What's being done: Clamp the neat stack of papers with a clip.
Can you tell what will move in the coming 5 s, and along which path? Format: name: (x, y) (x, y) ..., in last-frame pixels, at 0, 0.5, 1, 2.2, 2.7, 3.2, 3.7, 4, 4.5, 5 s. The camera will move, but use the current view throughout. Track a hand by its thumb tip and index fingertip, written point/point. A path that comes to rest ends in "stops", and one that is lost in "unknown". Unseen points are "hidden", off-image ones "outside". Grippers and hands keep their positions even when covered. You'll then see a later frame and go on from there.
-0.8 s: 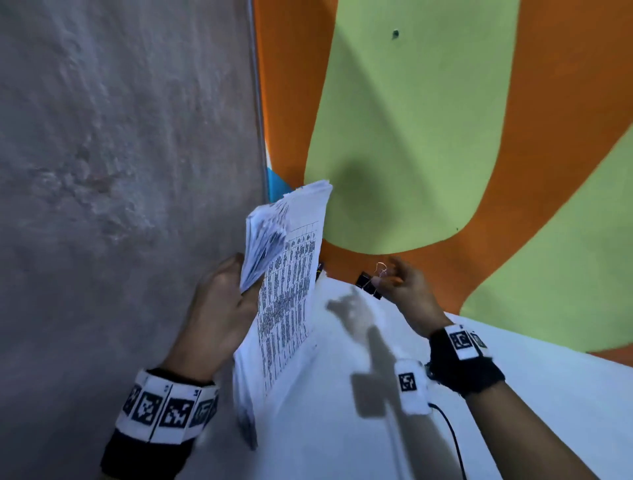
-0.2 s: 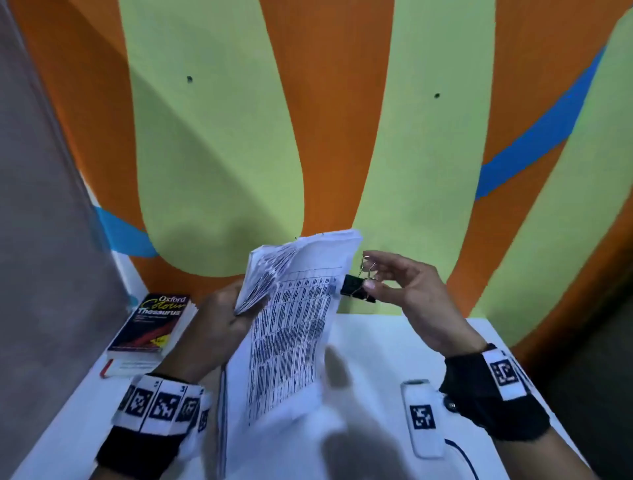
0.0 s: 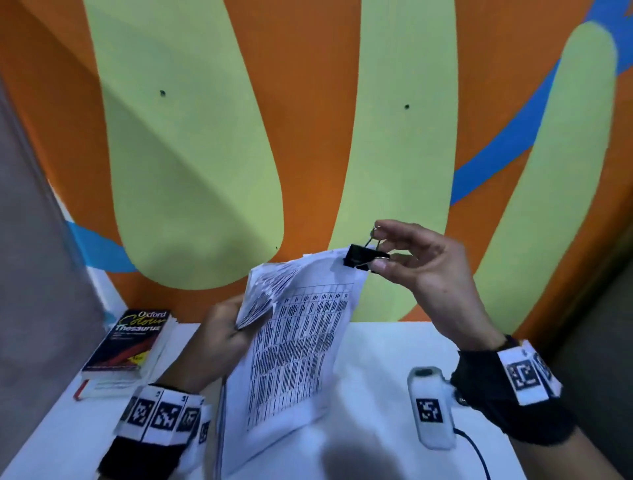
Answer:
stack of printed papers: (292, 356) (311, 355) (323, 355) (328, 337) (335, 336) (329, 335) (323, 370) (311, 402) (311, 401) (310, 393)
black binder clip: (364, 257) (363, 257) (359, 263) (352, 254) (339, 258) (333, 258) (322, 273) (311, 329) (309, 329) (306, 325)
left hand: (275, 312)/(274, 324) (288, 312)/(297, 327) (292, 301)/(298, 308) (304, 287)/(303, 292) (307, 299)/(298, 298) (304, 322)/(293, 318) (283, 374)/(283, 353) (279, 398)/(269, 384) outside/(282, 424) outside/(281, 421)
right hand: (371, 266)/(375, 227) (369, 266)/(376, 241) (372, 268)/(372, 239) (391, 280)/(409, 270) (381, 280)/(393, 275) (374, 310)/(379, 307) (366, 378)/(372, 375) (355, 410)/(361, 401) outside/(337, 432) outside/(335, 429)

